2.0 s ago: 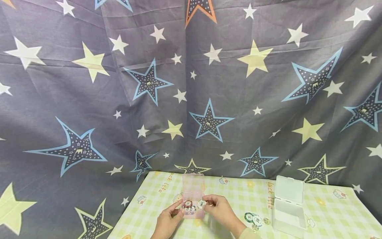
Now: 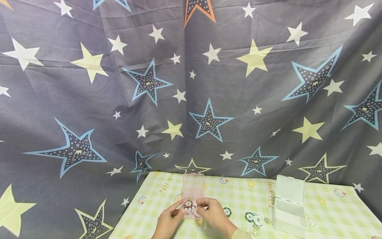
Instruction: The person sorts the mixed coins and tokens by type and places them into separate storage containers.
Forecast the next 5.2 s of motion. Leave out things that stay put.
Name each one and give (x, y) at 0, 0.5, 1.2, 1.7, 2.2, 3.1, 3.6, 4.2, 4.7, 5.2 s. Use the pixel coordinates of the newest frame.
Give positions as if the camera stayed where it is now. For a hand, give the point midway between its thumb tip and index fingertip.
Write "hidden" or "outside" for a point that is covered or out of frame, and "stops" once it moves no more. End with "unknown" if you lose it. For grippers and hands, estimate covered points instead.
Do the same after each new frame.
right hand: (192, 205) (193, 208) (197, 210) (201, 211) (207, 209) stops

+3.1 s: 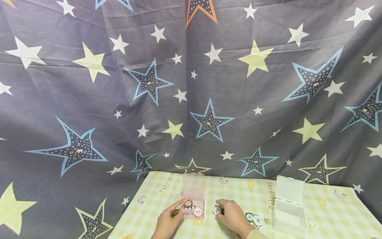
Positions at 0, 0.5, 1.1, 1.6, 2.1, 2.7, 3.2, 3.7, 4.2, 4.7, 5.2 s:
white poker chip: (217, 210) (217, 210) (215, 210) (216, 210) (217, 211) (218, 212) (219, 211) (213, 203) (201, 201) (197, 205) (194, 206)
right hand: (211, 207) (209, 207) (210, 207) (209, 209) (209, 209) (211, 210) (213, 208) (207, 200) (197, 200) (193, 202) (193, 202)

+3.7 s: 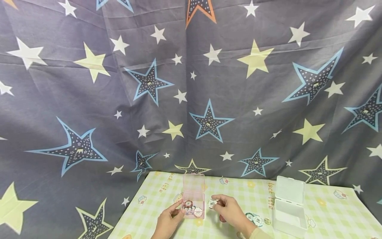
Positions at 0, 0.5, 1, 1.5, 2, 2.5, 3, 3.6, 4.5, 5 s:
white poker chip: (213, 204) (201, 202) (196, 205) (194, 207) stops
right hand: (207, 201) (196, 200) (192, 203) (192, 203) (193, 203) (194, 205) (198, 205) (214, 198) (221, 207) (219, 209)

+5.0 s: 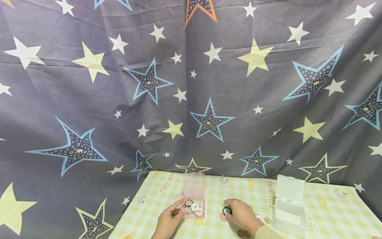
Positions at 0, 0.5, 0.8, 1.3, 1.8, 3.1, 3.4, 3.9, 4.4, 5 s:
green-rimmed poker chip: (227, 210) (227, 210) (227, 211) (226, 211) (227, 210) (227, 211) (227, 212) (227, 213) (223, 207) (211, 203)
right hand: (220, 208) (220, 208) (220, 208) (219, 208) (219, 209) (219, 212) (221, 213) (221, 211) (217, 205) (206, 201)

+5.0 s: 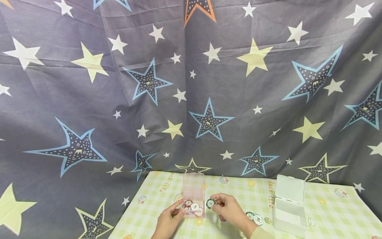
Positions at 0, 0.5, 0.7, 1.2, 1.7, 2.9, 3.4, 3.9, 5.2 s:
green-rimmed poker chip: (211, 203) (203, 203) (201, 203) (199, 203) (197, 206) (196, 208) (197, 209) (199, 212) (199, 212)
right hand: (205, 201) (198, 202) (197, 201) (194, 203) (192, 204) (192, 203) (193, 205) (204, 205) (235, 207)

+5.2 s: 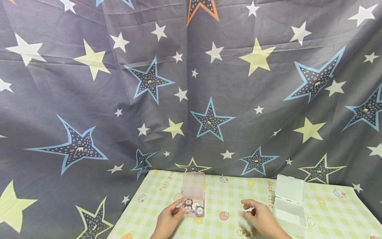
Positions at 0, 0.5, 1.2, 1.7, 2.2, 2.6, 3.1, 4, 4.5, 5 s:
white poker chip: (258, 219) (258, 219) (258, 219) (256, 217) (255, 218) (256, 218) (256, 220) (252, 221) (234, 210) (209, 203)
right hand: (235, 207) (248, 216) (249, 219) (250, 217) (249, 219) (248, 218) (247, 219) (243, 217) (227, 206) (203, 201)

